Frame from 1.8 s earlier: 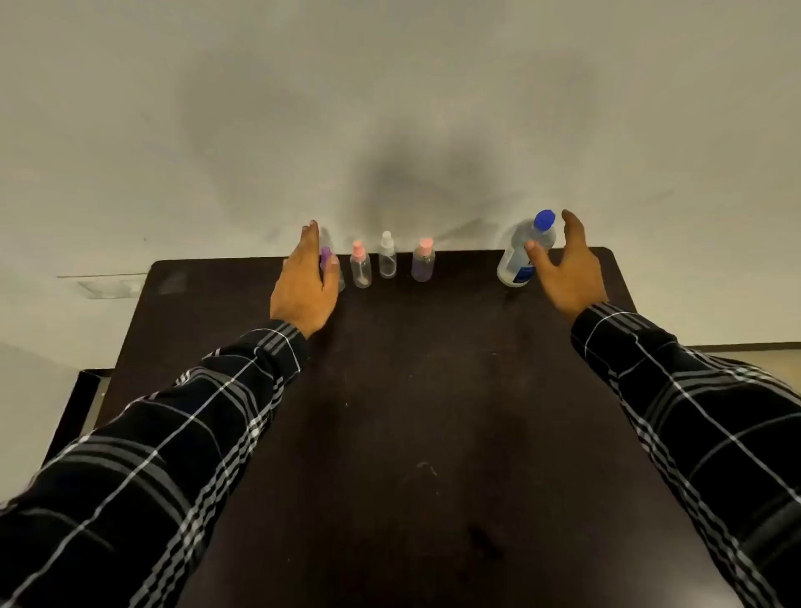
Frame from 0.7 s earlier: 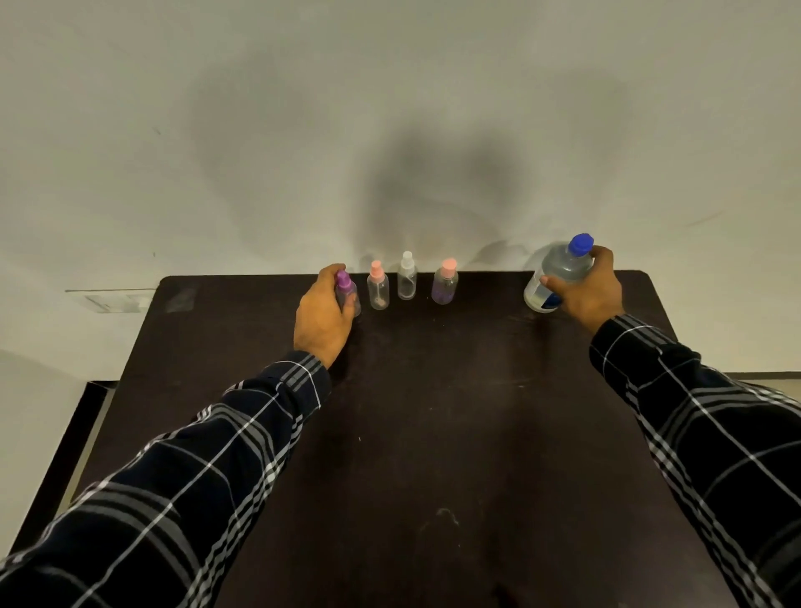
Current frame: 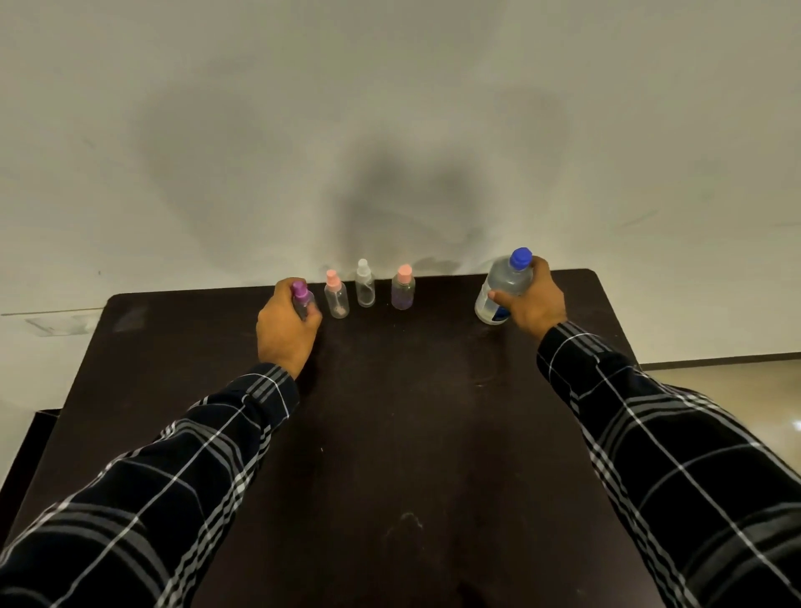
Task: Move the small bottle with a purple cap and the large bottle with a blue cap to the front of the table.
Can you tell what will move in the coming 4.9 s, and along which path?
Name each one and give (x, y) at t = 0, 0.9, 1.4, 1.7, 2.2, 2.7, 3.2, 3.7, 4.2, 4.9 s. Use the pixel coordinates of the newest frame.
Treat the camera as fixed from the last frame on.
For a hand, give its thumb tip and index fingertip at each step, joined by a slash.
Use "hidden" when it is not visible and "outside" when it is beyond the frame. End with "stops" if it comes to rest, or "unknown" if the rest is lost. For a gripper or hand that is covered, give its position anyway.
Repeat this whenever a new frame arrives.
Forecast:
small clear spray bottle: (304, 307) (323, 407) (321, 484) (319, 489) (318, 491) (318, 493) (320, 491) (321, 503) (341, 583) (363, 593)
large clear labelled bottle: (503, 290) (478, 393) (453, 462) (446, 473) (439, 477) (438, 480) (438, 481) (442, 513) outside outside
purple spray cap with tube: (300, 288) (318, 385) (314, 453) (313, 456) (314, 456) (312, 457) (315, 455) (313, 465) (333, 541) (353, 551)
blue bottle cap: (521, 257) (488, 359) (466, 423) (461, 430) (455, 435) (454, 436) (453, 436) (455, 462) (498, 582) (489, 579)
left hand: (313, 304)/(304, 288) (329, 403)/(323, 373) (325, 476)/(322, 436) (324, 477)/(323, 438) (326, 476)/(327, 441) (325, 476)/(327, 442) (325, 473)/(329, 440) (324, 480)/(321, 452) (343, 556)/(339, 520) (365, 565)/(362, 526)
right hand: (491, 293)/(523, 262) (469, 409)/(485, 353) (443, 479)/(459, 410) (435, 485)/(452, 415) (431, 486)/(448, 418) (431, 487)/(446, 419) (431, 485)/(447, 418) (429, 514)/(451, 442) outside/(489, 549) outside/(482, 545)

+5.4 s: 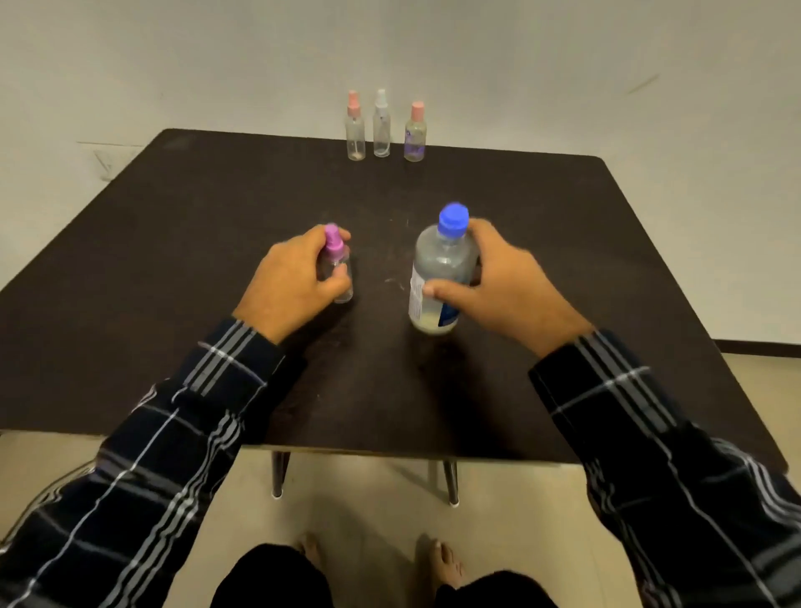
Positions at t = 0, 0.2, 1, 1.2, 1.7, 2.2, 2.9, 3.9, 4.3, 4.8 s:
small clear spray bottle: (338, 275) (340, 279) (341, 281) (342, 289) (344, 301) (330, 326) (332, 336) (304, 307) (296, 302) (292, 296)
large clear labelled bottle: (442, 276) (439, 285) (442, 283) (441, 292) (446, 318) (449, 326) (449, 326) (449, 308) (461, 292) (459, 296)
purple spray cap with tube: (334, 238) (334, 241) (337, 242) (339, 249) (341, 262) (326, 282) (330, 290) (298, 268) (290, 259) (285, 255)
blue bottle cap: (453, 219) (453, 220) (457, 224) (457, 226) (463, 246) (464, 255) (464, 255) (468, 244) (479, 228) (477, 230)
left hand: (341, 269)/(347, 237) (340, 272)/(345, 243) (345, 271)/(348, 244) (345, 279)/(348, 250) (344, 295)/(347, 265) (335, 322)/(334, 281) (340, 343)/(333, 315) (322, 311)/(280, 252) (301, 297)/(289, 260) (296, 292)/(282, 256)
right hand: (424, 287)/(448, 229) (422, 287)/(451, 229) (427, 288)/(457, 229) (424, 294)/(456, 235) (426, 318)/(462, 260) (440, 327)/(526, 264) (319, 303)/(341, 294) (425, 349)/(469, 297) (440, 314)/(494, 260) (456, 233)/(481, 222)

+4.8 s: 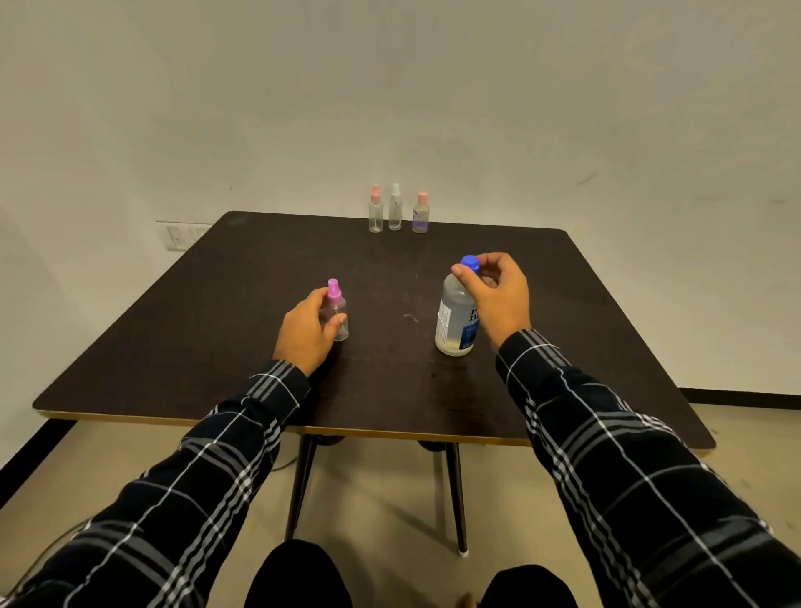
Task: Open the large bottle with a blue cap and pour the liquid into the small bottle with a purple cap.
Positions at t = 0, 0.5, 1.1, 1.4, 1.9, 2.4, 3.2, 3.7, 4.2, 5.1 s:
purple spray cap with tube: (334, 290) (334, 289) (334, 289) (333, 287) (333, 289) (338, 293) (337, 294) (333, 282) (282, 292) (300, 306)
blue bottle cap: (469, 265) (468, 263) (506, 335) (494, 348) stops
left hand: (341, 316)/(331, 292) (340, 316)/(331, 291) (340, 316)/(331, 291) (341, 316)/(332, 288) (331, 295)/(339, 278) (332, 300)/(349, 285) (337, 309)/(341, 273) (353, 286)/(332, 282) (289, 296)/(285, 282) (350, 319)/(340, 296)
right hand: (455, 268)/(471, 262) (456, 268)/(474, 258) (497, 340)/(507, 332) (496, 329)/(511, 322) (356, 354)/(360, 333) (337, 331)/(343, 315) (337, 332)/(340, 321) (337, 332)/(341, 321) (338, 331)/(341, 322) (447, 318)/(483, 316)

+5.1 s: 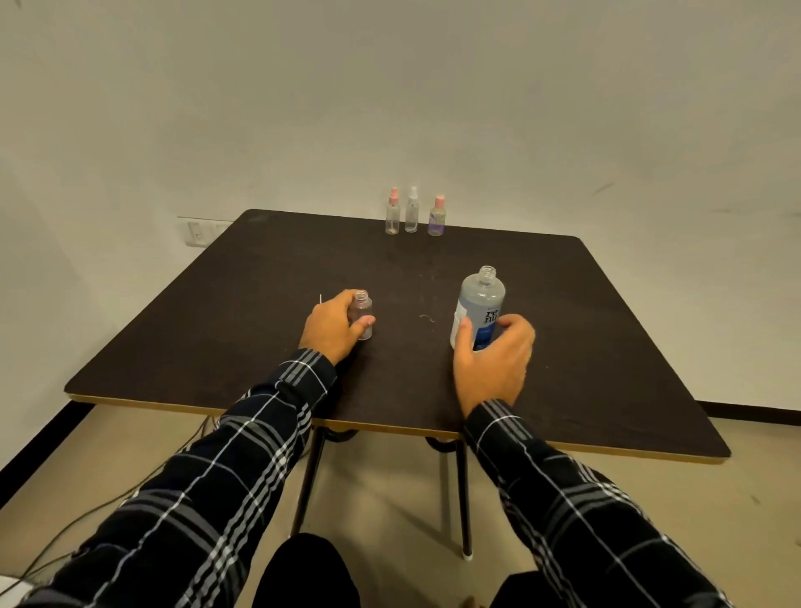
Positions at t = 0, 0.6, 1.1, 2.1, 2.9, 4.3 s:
large clear labelled bottle: (477, 311) (477, 313) (439, 293) (403, 298) (404, 294) (405, 290)
right hand: (467, 319)/(502, 318) (453, 320)/(491, 288) (424, 318)/(444, 273) (401, 322)/(402, 277) (407, 316)/(402, 270) (411, 309)/(401, 265)

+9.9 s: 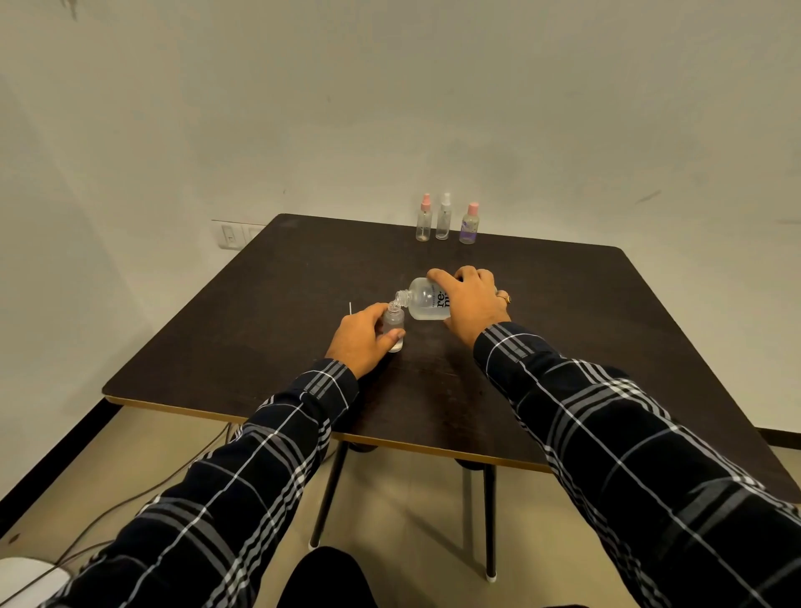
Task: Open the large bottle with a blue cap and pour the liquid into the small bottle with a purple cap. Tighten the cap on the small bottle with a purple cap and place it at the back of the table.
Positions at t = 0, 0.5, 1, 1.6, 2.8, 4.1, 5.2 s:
large clear labelled bottle: (436, 298) (435, 298) (436, 298) (455, 304) (480, 314) stops
purple spray cap with tube: (350, 310) (350, 310) (350, 310) (350, 310) (350, 310) (362, 260) (401, 298)
left hand: (400, 330)/(393, 308) (400, 330)/(393, 306) (399, 331)/(393, 307) (399, 329)/(390, 303) (390, 346)/(377, 302) (370, 278)/(363, 247) (389, 316)/(404, 278)
right hand: (445, 316)/(432, 272) (445, 316)/(432, 272) (446, 316)/(432, 271) (441, 326)/(461, 281) (469, 372)/(504, 336) (476, 370)/(501, 348) (403, 310)/(402, 291)

